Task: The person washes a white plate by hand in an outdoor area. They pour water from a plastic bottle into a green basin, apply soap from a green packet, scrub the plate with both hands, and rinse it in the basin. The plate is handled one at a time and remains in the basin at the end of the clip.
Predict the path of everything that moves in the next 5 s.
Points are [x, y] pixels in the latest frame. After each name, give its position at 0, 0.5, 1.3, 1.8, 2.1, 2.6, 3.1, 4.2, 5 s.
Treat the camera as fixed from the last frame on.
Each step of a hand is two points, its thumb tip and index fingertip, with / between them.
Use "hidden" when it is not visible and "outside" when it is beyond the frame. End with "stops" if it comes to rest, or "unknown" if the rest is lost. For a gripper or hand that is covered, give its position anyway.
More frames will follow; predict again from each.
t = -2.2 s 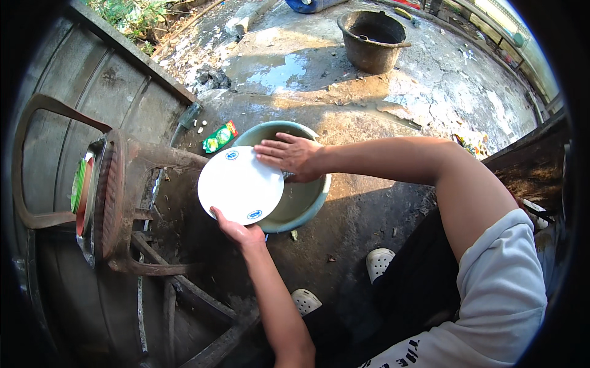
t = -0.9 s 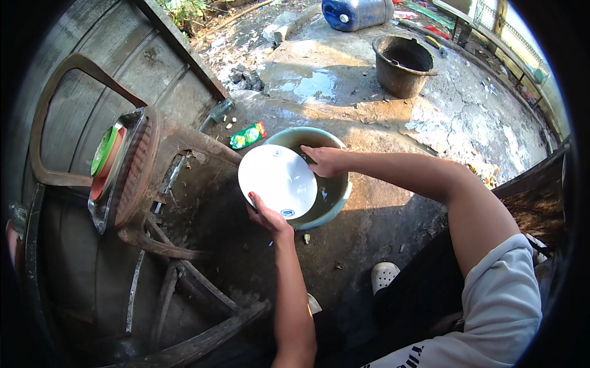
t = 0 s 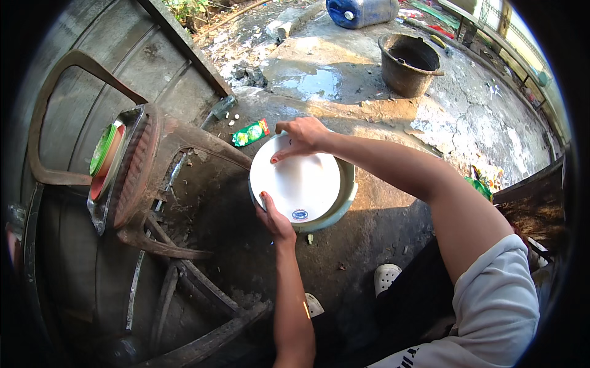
white plate with blue emblems: [295, 178] [287, 175] [316, 164] [310, 176] [311, 178] [308, 181] [304, 173] [289, 173] [296, 176]
large dark green soap pouch: [479, 188] [479, 188] [479, 188] [479, 188] [479, 188] [479, 188] [479, 188] [479, 188] [429, 178]
left hand: [262, 193]/[263, 183] [261, 192]/[263, 181] [295, 172]/[301, 180] [297, 168]/[295, 182] [297, 172]/[291, 183] [299, 174]/[293, 176] [283, 174]/[288, 175] [263, 172]/[258, 169] [268, 182]/[265, 179]
right hand: [278, 164]/[283, 135] [287, 145]/[291, 144] [336, 149]/[330, 154] [324, 160]/[322, 172] [324, 164]/[322, 173] [318, 165]/[320, 173] [322, 145]/[322, 160] [377, 129]/[386, 130] [434, 159]/[432, 149]

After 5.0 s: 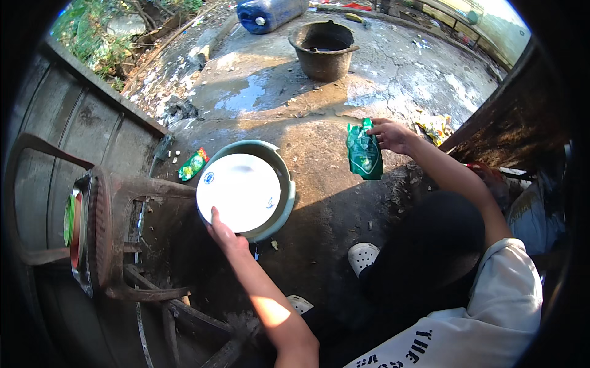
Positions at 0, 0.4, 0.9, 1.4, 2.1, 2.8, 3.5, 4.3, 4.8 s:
white plate with blue emblems: [238, 192] [251, 186] [253, 188] [257, 186] stops
large dark green soap pouch: [365, 152] [248, 178] [241, 190] [248, 187] [256, 178] [254, 180] [245, 176] [260, 173] [267, 179]
left hand: [213, 206]/[213, 204] [229, 202]/[229, 195] [230, 204]/[230, 198] [234, 200]/[234, 194] [233, 202]/[234, 197] [234, 201]/[238, 195] stops
right hand: [367, 131]/[364, 123] [268, 142]/[255, 135] [271, 159]/[268, 155] [278, 169]/[267, 162] [282, 160]/[272, 159] [278, 163]/[282, 159] [281, 164]/[258, 156] [290, 151]/[282, 155] [288, 156]/[290, 152]

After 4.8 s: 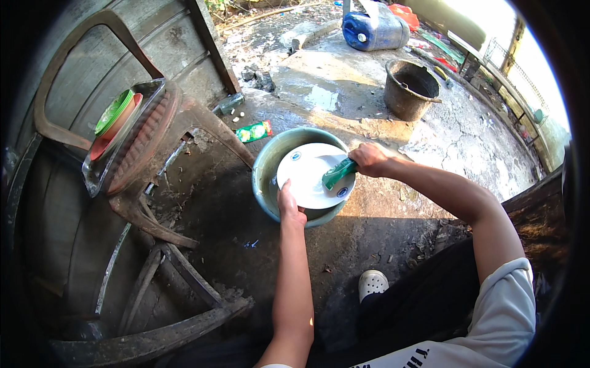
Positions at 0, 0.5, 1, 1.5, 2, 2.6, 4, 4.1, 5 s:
white plate with blue emblems: [315, 176] [315, 176] [315, 176] [315, 176] [316, 176] [317, 176] [299, 176] [298, 174] [285, 183]
large dark green soap pouch: [339, 172] [343, 164] [336, 166] [338, 166] [332, 167] [340, 163] [376, 167] [383, 174] [377, 192]
left hand: [287, 179]/[292, 176] [287, 179]/[293, 176] [287, 179]/[294, 176] [287, 178]/[292, 175] [287, 179]/[292, 176] [288, 178]/[290, 173] [271, 178]/[269, 172] [268, 179]/[264, 174] [268, 179]/[256, 172]
right hand: [353, 164]/[356, 162] [359, 160]/[357, 159] [351, 165]/[347, 162] [349, 163]/[341, 160] [340, 170]/[337, 164] [341, 170]/[348, 167] [360, 157]/[368, 156] [368, 166]/[377, 162] [296, 191]/[295, 189]

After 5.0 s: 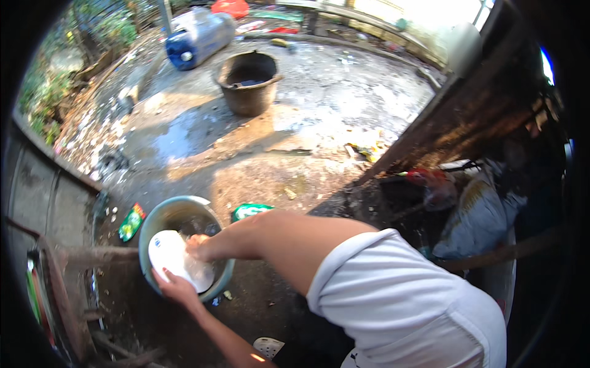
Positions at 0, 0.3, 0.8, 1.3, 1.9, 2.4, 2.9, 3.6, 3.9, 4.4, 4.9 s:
white plate with blue emblems: [180, 261] [172, 254] [185, 241] [182, 241] [164, 268] [165, 262] [186, 225] [193, 236] [193, 237] [200, 240] [205, 230]
small green soap packet with red top: [132, 223] [132, 223] [132, 223] [132, 223] [132, 223] [132, 223] [132, 223] [132, 223] [133, 215] [104, 212] [102, 221]
left hand: [164, 269]/[152, 268] [151, 266]/[147, 265] [169, 260]/[174, 254] [171, 270]/[168, 266] [154, 295]/[152, 294] [160, 289]/[155, 288] [149, 250]/[155, 250] [130, 233]/[125, 236] [127, 225]/[125, 230] [102, 216]/[95, 218] [96, 223]/[90, 219]
right hand: [198, 253]/[196, 251] [180, 270]/[167, 257] [186, 247]/[171, 223] [197, 217]/[185, 209] [205, 239]/[208, 239] [180, 218]/[185, 232] [202, 205]/[189, 195] [208, 220]/[197, 210] [206, 220]/[195, 210] [205, 220]/[197, 210] [213, 208]/[202, 200]

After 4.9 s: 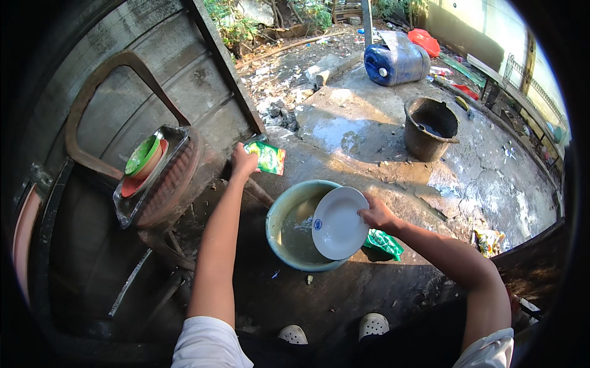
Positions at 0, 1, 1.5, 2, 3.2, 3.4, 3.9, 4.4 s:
white plate with blue emblems: [341, 223] [363, 227] [371, 228] [367, 230] [384, 190] [380, 197] [371, 199] [348, 203]
small green soap packet with red top: [265, 157] [249, 184] [303, 222] hidden [332, 205] [328, 204] [335, 223] [310, 200]
left hand: [252, 154]/[248, 147] [249, 193]/[253, 187] [294, 230]/[297, 218] [320, 239]/[314, 235] [318, 189]/[324, 183] [311, 195]/[324, 194] [336, 206]/[349, 206] [307, 195]/[310, 204]
right hand: [360, 211]/[355, 199] [388, 216]/[378, 199] [394, 219]/[390, 210] [391, 220]/[386, 211] [409, 186]/[407, 179] [405, 191]/[402, 184] [396, 194]/[393, 186] [372, 198]/[369, 187]

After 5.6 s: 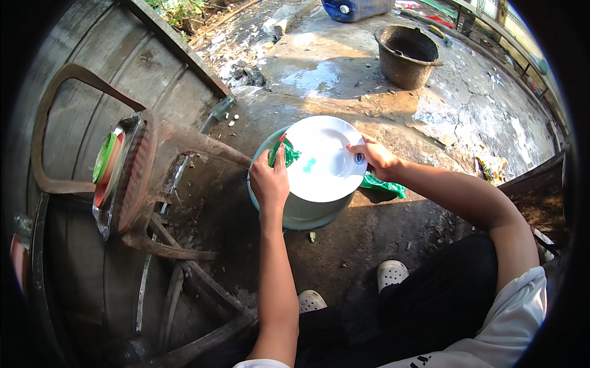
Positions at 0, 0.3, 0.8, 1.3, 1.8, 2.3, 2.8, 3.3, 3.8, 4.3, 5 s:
white plate with blue emblems: [324, 158] [316, 164] [312, 171] [312, 168] [305, 159] [296, 172] [304, 176] [302, 177] [314, 181] [315, 167] [329, 167]
small green soap packet with red top: [284, 153] [282, 160] [287, 171] [276, 171] [230, 236] [250, 275] [251, 289] stops
left hand: [282, 148]/[278, 159] [280, 158]/[274, 167] [285, 175]/[277, 180] [272, 170]/[269, 174] [230, 238]/[243, 237] [247, 273]/[253, 275] [261, 207]/[261, 196] [269, 193]/[283, 179] [285, 203]/[292, 188] [280, 188]/[285, 172] [287, 189]/[290, 173]
right hand: [347, 146]/[343, 139] [339, 149]/[335, 141] [332, 155]/[327, 146] [335, 153]/[330, 144] [328, 146]/[324, 138] [317, 156]/[310, 150] [330, 156]/[325, 147] [303, 205]/[289, 185] [305, 192]/[301, 161] [302, 191]/[290, 167] [306, 198]/[288, 171]

